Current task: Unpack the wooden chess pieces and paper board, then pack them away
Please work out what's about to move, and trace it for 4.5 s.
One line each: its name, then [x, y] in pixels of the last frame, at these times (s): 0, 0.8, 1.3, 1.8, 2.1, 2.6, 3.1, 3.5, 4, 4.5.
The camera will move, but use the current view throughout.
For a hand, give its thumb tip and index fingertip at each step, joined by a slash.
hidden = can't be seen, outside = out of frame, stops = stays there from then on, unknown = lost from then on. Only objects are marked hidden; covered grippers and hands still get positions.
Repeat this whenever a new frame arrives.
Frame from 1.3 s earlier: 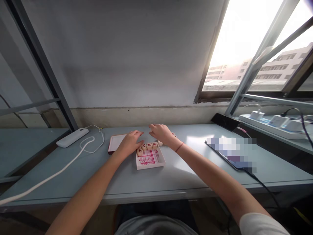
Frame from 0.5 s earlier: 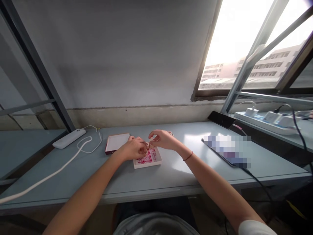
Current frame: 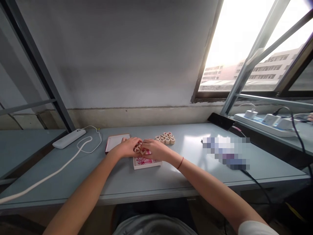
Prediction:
round wooden chess piece: hidden hidden [164, 134] [152, 135] [144, 142] [151, 146] [148, 148] [149, 148] hidden hidden
left hand: [141, 155]/[142, 147] [147, 152]/[146, 143] [147, 152]/[146, 143] [149, 144]/[148, 133] [150, 144]/[150, 141] [152, 153]/[151, 152] [145, 150]/[145, 148] [147, 152]/[148, 145] [149, 153]/[154, 154] [150, 153]/[154, 151]
right hand: [143, 155]/[144, 152] [164, 131]/[164, 131] [164, 135]/[163, 134] [151, 135]/[151, 129] [147, 141]/[148, 138] [154, 136]/[156, 136] [153, 153]/[152, 150] [153, 150]/[153, 149] [169, 130]/[171, 131] [168, 134]/[169, 132]

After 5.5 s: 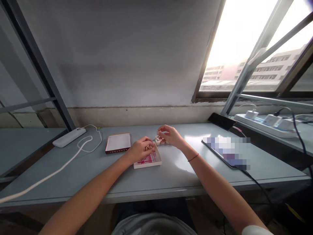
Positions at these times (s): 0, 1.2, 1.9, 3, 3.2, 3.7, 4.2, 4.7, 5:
round wooden chess piece: hidden hidden [156, 138] [148, 148] [145, 154] [141, 156] [137, 153] stops
left hand: [154, 149]/[154, 148] [146, 154]/[147, 143] [147, 155]/[147, 143] unknown
right hand: [157, 133]/[159, 132] [159, 136]/[160, 135] [157, 139]/[156, 138] [150, 146]/[148, 145] [149, 156]/[145, 154] [147, 158]/[144, 156] [148, 143]/[147, 142] [161, 139]/[160, 138] [159, 137]/[160, 136]

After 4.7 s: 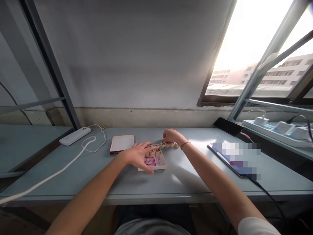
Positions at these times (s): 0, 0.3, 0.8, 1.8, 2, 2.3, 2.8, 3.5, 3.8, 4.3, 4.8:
round wooden chess piece: [165, 140] [165, 138] [146, 142] [148, 152] [148, 153] [147, 153] hidden hidden hidden hidden hidden
round wooden chess piece: hidden hidden hidden hidden hidden hidden [170, 139] [151, 142] [150, 144] [156, 146] [154, 152]
left hand: [151, 173]/[158, 147] [149, 169]/[157, 145] [152, 144]/[154, 137] [146, 143]/[148, 143] [145, 143]/[148, 141] [146, 143]/[149, 141] [152, 147]/[152, 143] [156, 145]/[156, 140] [156, 145]/[156, 142] [152, 154]/[153, 155] [147, 145]/[151, 144]
right hand: [166, 142]/[165, 141] [164, 139]/[165, 139] [149, 142]/[150, 142] [153, 156]/[150, 155] [153, 155]/[150, 154] [151, 152]/[150, 151] [168, 140]/[170, 139] [153, 141]/[153, 140] [155, 140]/[155, 141] [162, 149]/[159, 146] [156, 156]/[156, 151]

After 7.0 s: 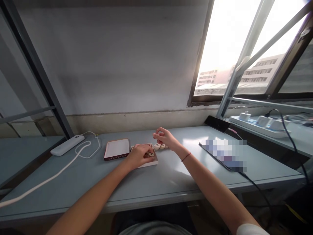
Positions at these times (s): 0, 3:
left hand: [153, 158]/[152, 155] [164, 163]/[178, 166]
right hand: [153, 134]/[157, 136] [151, 145]/[149, 141]

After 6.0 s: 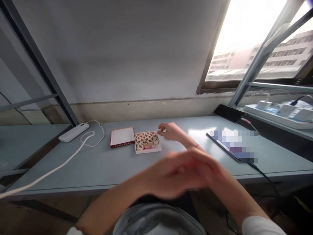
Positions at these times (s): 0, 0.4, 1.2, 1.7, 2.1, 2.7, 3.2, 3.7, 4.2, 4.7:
round wooden chess piece: [161, 130] [148, 134] [143, 146] [141, 146] [140, 146] hidden hidden hidden hidden hidden
round wooden chess piece: hidden hidden hidden [172, 134] [171, 133] [170, 133] [148, 135] [149, 142] [148, 145] [146, 145]
right hand: [160, 132]/[159, 131] [150, 134]/[151, 132] [156, 141]/[152, 139] [149, 149]/[150, 148] [155, 138]/[151, 137] [171, 135]/[167, 134] [151, 134]/[150, 135] [154, 131]/[154, 130] [155, 137]/[153, 134] [153, 148]/[155, 145]

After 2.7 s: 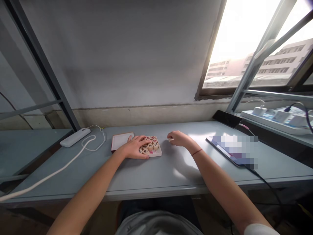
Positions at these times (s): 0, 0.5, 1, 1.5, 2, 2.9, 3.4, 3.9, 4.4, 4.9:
round wooden chess piece: [170, 139] [149, 141] [150, 148] [148, 151] [147, 151] hidden hidden hidden hidden hidden
round wooden chess piece: [177, 138] [177, 138] [177, 138] [177, 138] [177, 138] [174, 137] [150, 141] [154, 148] [155, 145] [154, 149]
left hand: [148, 158]/[152, 142] [152, 143]/[152, 138] [156, 152]/[152, 150] [154, 154]/[154, 154] [151, 158]/[149, 150] [158, 157]/[156, 152] [155, 144]/[154, 139] [158, 151]/[156, 152] [157, 156]/[158, 152] [153, 153]/[150, 147]
right hand: [171, 141]/[167, 139] [151, 140]/[151, 140] [154, 136]/[154, 136] [156, 143]/[153, 140] [154, 154]/[155, 151] [175, 141]/[170, 139] [152, 140]/[152, 137] [155, 137]/[157, 136] [159, 144]/[156, 142] [157, 152]/[157, 149]

